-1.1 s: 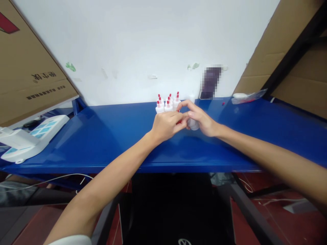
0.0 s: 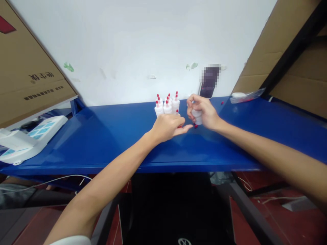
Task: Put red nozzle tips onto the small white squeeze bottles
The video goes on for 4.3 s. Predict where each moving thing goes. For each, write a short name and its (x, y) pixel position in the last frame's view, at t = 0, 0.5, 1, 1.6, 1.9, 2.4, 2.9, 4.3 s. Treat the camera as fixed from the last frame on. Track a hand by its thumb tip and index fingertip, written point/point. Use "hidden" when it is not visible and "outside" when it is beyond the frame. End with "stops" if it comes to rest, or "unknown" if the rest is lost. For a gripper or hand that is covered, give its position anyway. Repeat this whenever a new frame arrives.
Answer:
small white squeeze bottle: (196, 114) (193, 108) (194, 110) (189, 107) (185, 108) (177, 111) stops
red nozzle tip: (193, 102) (194, 101) (192, 101) (190, 100) (187, 102) (182, 105) (178, 107) (178, 109)
left hand: (192, 126)/(178, 129) (195, 136)/(182, 136) (194, 137)/(181, 137) (193, 138)/(180, 137) (194, 139)/(180, 138) (193, 140)/(182, 137) (188, 132)/(189, 135) (188, 126)/(188, 127)
right hand: (192, 108)/(192, 107) (190, 105)/(191, 101) (188, 99)/(188, 111) (186, 102)/(182, 107) (184, 100)/(178, 107) (179, 108)/(177, 104) (178, 108)/(178, 105) (185, 126)/(173, 102)

